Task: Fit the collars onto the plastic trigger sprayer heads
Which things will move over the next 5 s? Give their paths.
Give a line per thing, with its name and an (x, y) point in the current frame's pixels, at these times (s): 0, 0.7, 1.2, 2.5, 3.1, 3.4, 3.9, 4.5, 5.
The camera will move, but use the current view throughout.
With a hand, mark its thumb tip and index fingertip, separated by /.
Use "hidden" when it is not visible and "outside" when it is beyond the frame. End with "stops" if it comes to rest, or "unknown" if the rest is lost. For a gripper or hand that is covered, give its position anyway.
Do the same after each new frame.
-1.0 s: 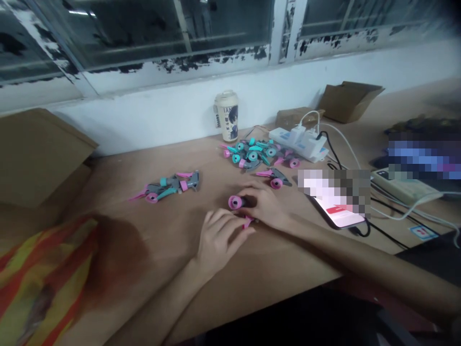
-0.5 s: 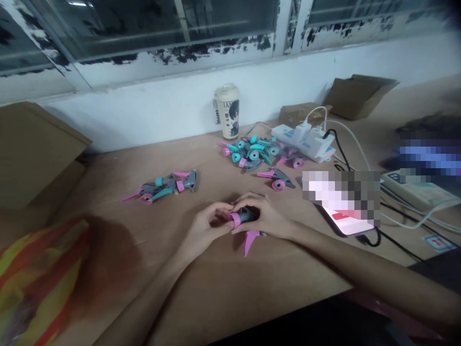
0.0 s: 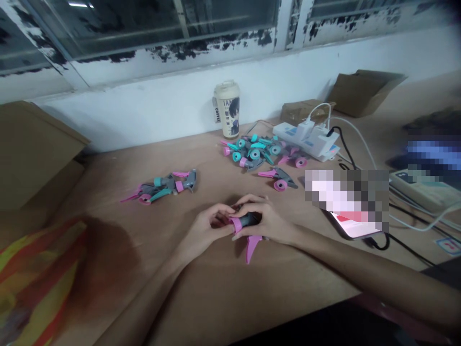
left hand: (236, 227)/(236, 216) (235, 227)/(235, 216) (235, 222)/(230, 218) (228, 211)/(231, 215) (233, 217)/(229, 218) (232, 220)/(233, 217) (231, 219)/(231, 221) (232, 219)/(236, 218) (228, 223)/(232, 224)
right hand: (236, 239)/(234, 220) (233, 238)/(234, 221) (232, 231)/(237, 218) (235, 225)/(238, 208) (235, 229)/(237, 213) (235, 229)/(236, 213) (235, 223)/(234, 213) (234, 228)/(235, 213) (235, 230)/(234, 215)

